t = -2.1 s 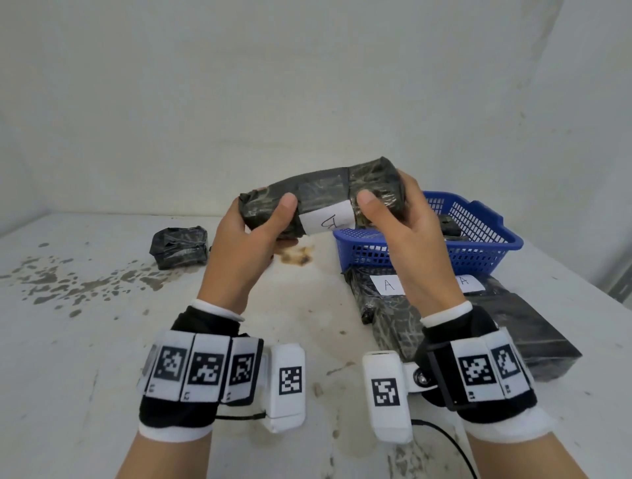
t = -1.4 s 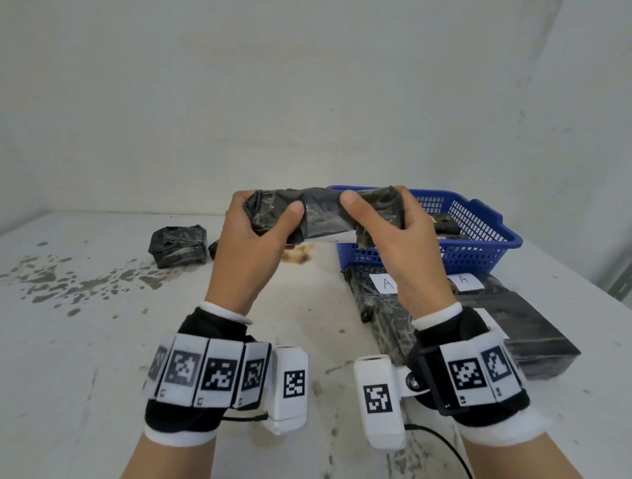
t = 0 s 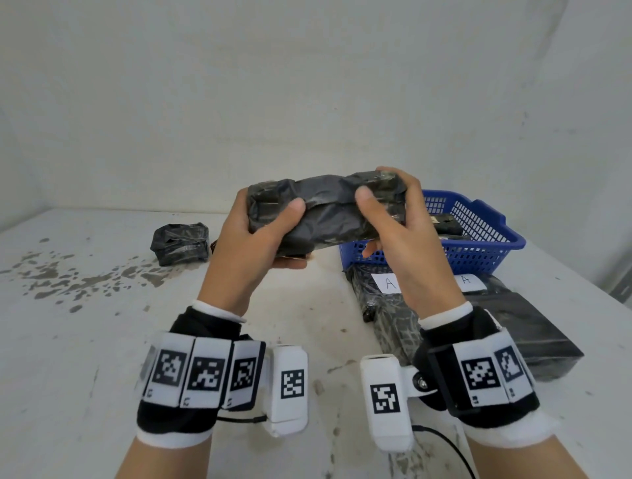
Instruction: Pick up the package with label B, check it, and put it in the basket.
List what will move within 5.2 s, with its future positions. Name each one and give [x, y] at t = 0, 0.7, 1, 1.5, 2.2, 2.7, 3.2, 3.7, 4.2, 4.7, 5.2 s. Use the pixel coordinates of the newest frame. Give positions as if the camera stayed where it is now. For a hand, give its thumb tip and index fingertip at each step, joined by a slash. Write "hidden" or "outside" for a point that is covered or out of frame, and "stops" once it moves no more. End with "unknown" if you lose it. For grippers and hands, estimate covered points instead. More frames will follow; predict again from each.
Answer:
long black wrapped package labeled B: [326, 210] [324, 210] [317, 212] [314, 212] [320, 217] [315, 215] [311, 211] [314, 214] [317, 223] [307, 219] [311, 219]
left hand: [299, 200]/[287, 189] [303, 201]/[272, 165] [298, 205]/[264, 189] [268, 194]/[272, 180] [296, 197]/[273, 185] [304, 206]/[264, 186] [294, 218]/[249, 182] [271, 197]/[263, 187] [291, 200]/[271, 195] [290, 195]/[261, 187] [275, 191]/[275, 195]
right hand: [363, 191]/[374, 171] [329, 209]/[372, 176] [340, 197]/[367, 171] [362, 190]/[365, 165] [353, 200]/[359, 189] [325, 215]/[354, 189] [354, 192]/[359, 167] [371, 184]/[361, 186] [335, 203]/[356, 196] [343, 193]/[349, 202] [369, 196]/[357, 190]

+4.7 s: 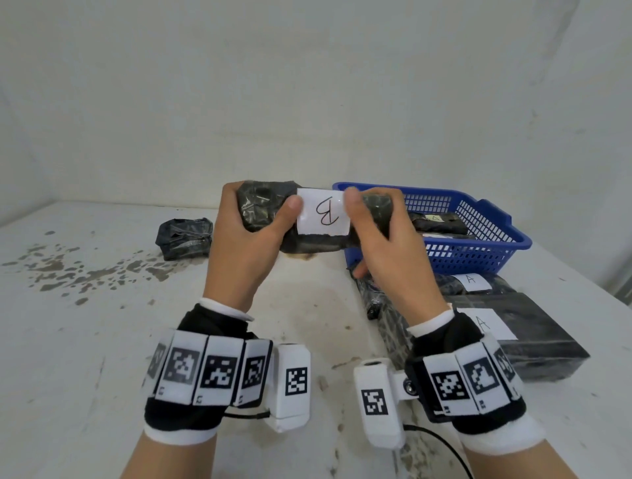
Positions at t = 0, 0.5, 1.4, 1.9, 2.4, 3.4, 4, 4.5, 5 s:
long black wrapped package labeled B: [315, 215] [318, 215] [325, 205] [321, 210] [322, 209] [314, 212] [317, 220] [319, 211] [323, 209]
left hand: [299, 191]/[269, 182] [283, 186]/[283, 190] [306, 203]/[286, 183] [333, 230]/[314, 177] [320, 202]/[316, 185] [303, 210]/[296, 187] [306, 200]/[304, 190] [318, 206]/[305, 188] [311, 200]/[318, 194]
right hand: [352, 190]/[357, 198] [377, 193]/[365, 187] [364, 186]/[358, 196] [339, 206]/[335, 178] [335, 215]/[333, 192] [323, 218]/[329, 197] [328, 212]/[341, 175] [326, 209]/[338, 168] [333, 207]/[333, 183]

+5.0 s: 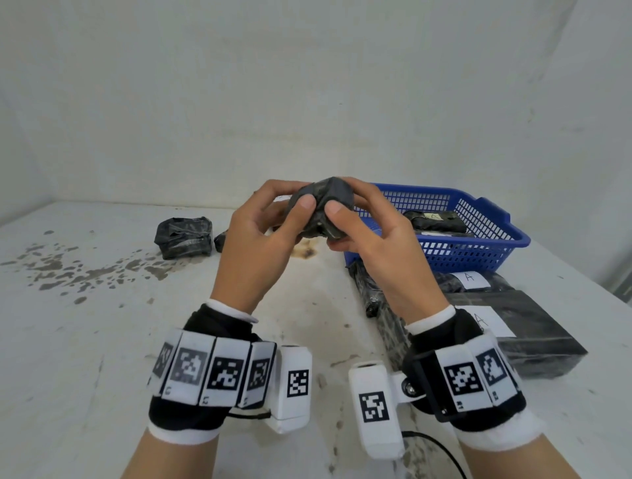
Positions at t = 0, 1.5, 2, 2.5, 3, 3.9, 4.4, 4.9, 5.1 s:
long black wrapped package labeled B: [321, 206] [317, 208] [321, 214] [315, 207] [311, 205] [310, 211] [314, 222] [325, 226] [324, 221]
left hand: [309, 198]/[316, 191] [306, 204]/[295, 168] [307, 196]/[298, 169] [307, 189]/[306, 173] [305, 196]/[306, 187] [298, 210]/[286, 189] [302, 204]/[300, 176] [317, 197]/[311, 169] [319, 193]/[312, 173]
right hand: [331, 205]/[331, 181] [323, 210]/[325, 195] [331, 206]/[332, 189] [335, 196]/[328, 173] [324, 208]/[326, 189] [321, 224]/[335, 191] [325, 211]/[329, 195] [329, 202]/[334, 187] [332, 202]/[336, 183]

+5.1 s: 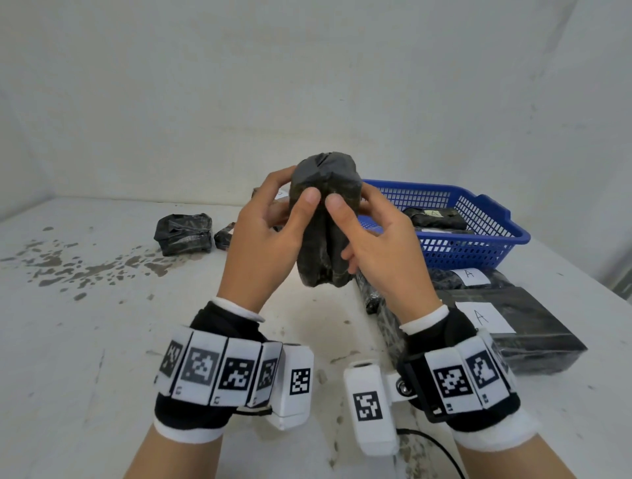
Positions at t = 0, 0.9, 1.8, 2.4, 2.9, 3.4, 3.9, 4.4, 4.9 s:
long black wrapped package labeled B: [325, 217] [323, 201] [324, 197] [318, 216] [332, 217] [314, 196] [317, 200] [311, 204] [318, 199]
left hand: [320, 189]/[313, 168] [297, 183]/[311, 189] [309, 195]/[308, 178] [307, 188]/[307, 182] [308, 193]/[305, 176] [288, 179]/[247, 167] [299, 185]/[266, 173] [282, 178]/[257, 172] [288, 182]/[258, 179]
right hand: [332, 197]/[337, 178] [324, 212]/[332, 184] [324, 206]/[330, 179] [332, 196]/[328, 179] [353, 200]/[372, 153] [355, 194]/[386, 155] [333, 206]/[379, 159] [354, 193]/[363, 173] [359, 202]/[369, 159]

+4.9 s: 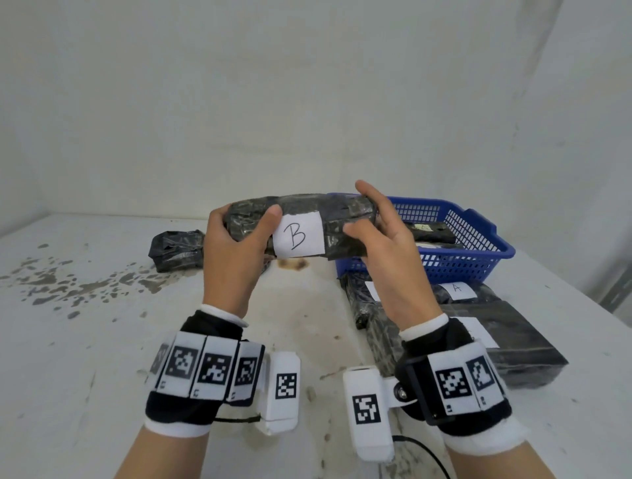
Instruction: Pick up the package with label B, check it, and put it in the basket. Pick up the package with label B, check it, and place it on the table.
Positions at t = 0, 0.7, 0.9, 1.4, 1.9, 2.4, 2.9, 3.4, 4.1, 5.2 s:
long black wrapped package labeled B: [301, 225] [386, 190] [373, 199] [367, 213] [363, 220] [361, 215] [361, 215] hidden hidden hidden
small flat black taped package labeled B: [223, 255] [223, 255] [223, 255] [223, 255] [223, 255] [223, 255] [248, 262] [276, 215] [330, 209] [333, 227]
left hand: [276, 204]/[248, 200] [326, 200]/[311, 201] [332, 208]/[315, 204] [334, 211]/[331, 210] [334, 211]/[330, 209] [324, 210]/[323, 220] [231, 254]/[244, 238] [275, 240]/[268, 204] [288, 214]/[284, 185] [317, 235]/[296, 197]
right hand: [345, 223]/[354, 182] [408, 186]/[423, 174] [393, 201]/[397, 197] [388, 219]/[395, 216] [378, 238]/[367, 222] [380, 213]/[376, 199] [367, 200]/[366, 204] [323, 200]/[325, 186] [371, 215]/[382, 171] [339, 234]/[371, 195]

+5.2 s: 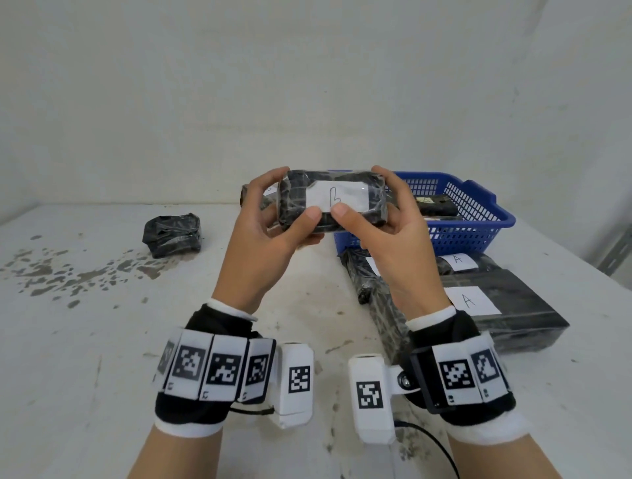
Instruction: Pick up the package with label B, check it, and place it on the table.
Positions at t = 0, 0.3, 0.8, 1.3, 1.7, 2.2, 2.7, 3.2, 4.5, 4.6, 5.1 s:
small flat black taped package labeled B: [332, 201] [329, 204] [326, 213] [330, 221] [331, 219] [326, 206] [330, 214] [324, 211] [329, 218] [329, 221] [336, 229]
left hand: [316, 209]/[292, 171] [303, 199]/[289, 172] [293, 194]/[294, 184] [315, 206]/[301, 190] [311, 202]/[301, 197] [285, 188]/[301, 192] [314, 205]/[312, 203] [320, 215]/[290, 178] [295, 195]/[304, 191] [293, 193]/[308, 199] [323, 206]/[311, 207]
right hand: [339, 206]/[370, 165] [339, 206]/[365, 170] [366, 195]/[363, 177] [350, 199]/[365, 189] [335, 212]/[363, 186] [362, 196]/[358, 183] [353, 199]/[354, 204] [346, 204]/[365, 180] [366, 197]/[360, 188] [368, 196]/[360, 192] [336, 215]/[361, 195]

